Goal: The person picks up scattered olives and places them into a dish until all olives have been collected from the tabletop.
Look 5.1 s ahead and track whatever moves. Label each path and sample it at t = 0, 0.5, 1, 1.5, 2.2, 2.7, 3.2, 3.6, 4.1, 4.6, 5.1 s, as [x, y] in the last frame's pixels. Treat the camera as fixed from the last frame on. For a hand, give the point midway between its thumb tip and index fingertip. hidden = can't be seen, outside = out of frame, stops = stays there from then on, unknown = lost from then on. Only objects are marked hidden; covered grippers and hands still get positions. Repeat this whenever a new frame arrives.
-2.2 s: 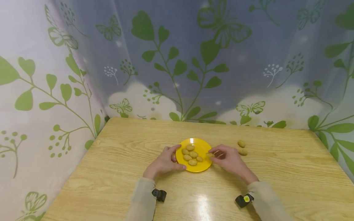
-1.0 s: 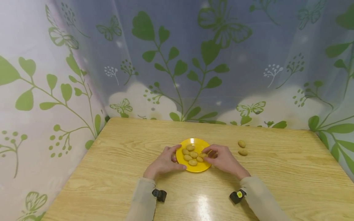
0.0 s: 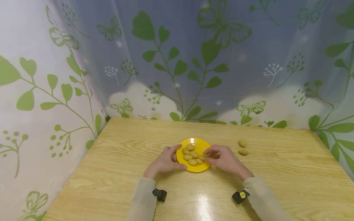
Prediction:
green olive: hidden hidden hidden [228, 153] [228, 155] [229, 155] [229, 156] [229, 157] [227, 155] [223, 151] [216, 150]
right hand: [203, 156] [208, 153] [216, 152] [223, 151] [226, 152] [225, 153] [224, 155] [224, 155] [223, 153] [219, 150] [212, 149]

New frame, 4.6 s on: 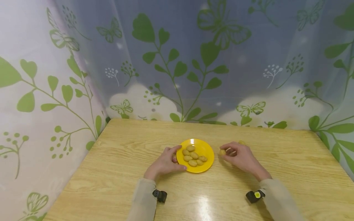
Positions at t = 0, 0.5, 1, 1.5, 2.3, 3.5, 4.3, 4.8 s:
green olive: [223, 152] [216, 151] [210, 150] [203, 148] [198, 147] stops
right hand: [219, 151] [212, 150] [206, 148] [200, 147] [195, 146] [198, 146] [207, 147] [215, 148]

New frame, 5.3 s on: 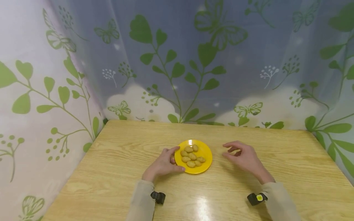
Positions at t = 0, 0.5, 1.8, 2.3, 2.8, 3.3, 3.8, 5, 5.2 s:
green olive: [241, 153] [241, 153] [241, 153] [241, 153] [242, 154] [242, 154] [241, 154] [228, 155] [225, 154]
right hand: [221, 148] [231, 149] [239, 151] [237, 151] [237, 152] [238, 152] [237, 152] [225, 154] [222, 153]

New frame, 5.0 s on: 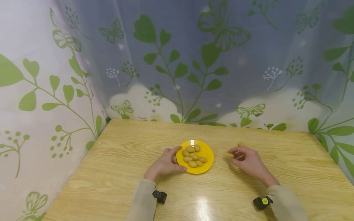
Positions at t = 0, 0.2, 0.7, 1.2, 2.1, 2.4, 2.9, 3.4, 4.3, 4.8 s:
green olive: [230, 155] [226, 154] [218, 153] [212, 153] [204, 151] [203, 151] [201, 153] stops
right hand: [226, 154] [223, 154] [215, 152] [210, 151] [202, 150] [201, 151] [202, 152] [204, 151] [217, 147] [227, 144]

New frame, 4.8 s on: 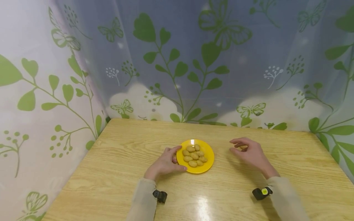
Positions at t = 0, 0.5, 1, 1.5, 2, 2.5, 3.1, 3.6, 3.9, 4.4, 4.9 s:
green olive: [243, 146] [243, 146] [243, 146] [242, 144] [242, 144] [242, 146] [244, 145] [242, 145] [241, 146] [236, 149] [229, 150]
right hand: [228, 144] [233, 142] [237, 140] [238, 141] [237, 143] [237, 144] [238, 143] [237, 144] [235, 144] [231, 147] [224, 149]

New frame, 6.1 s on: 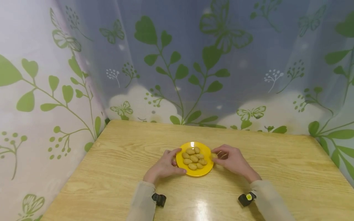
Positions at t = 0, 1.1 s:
green olive: [214, 156] [206, 154]
right hand: [210, 154] [202, 152]

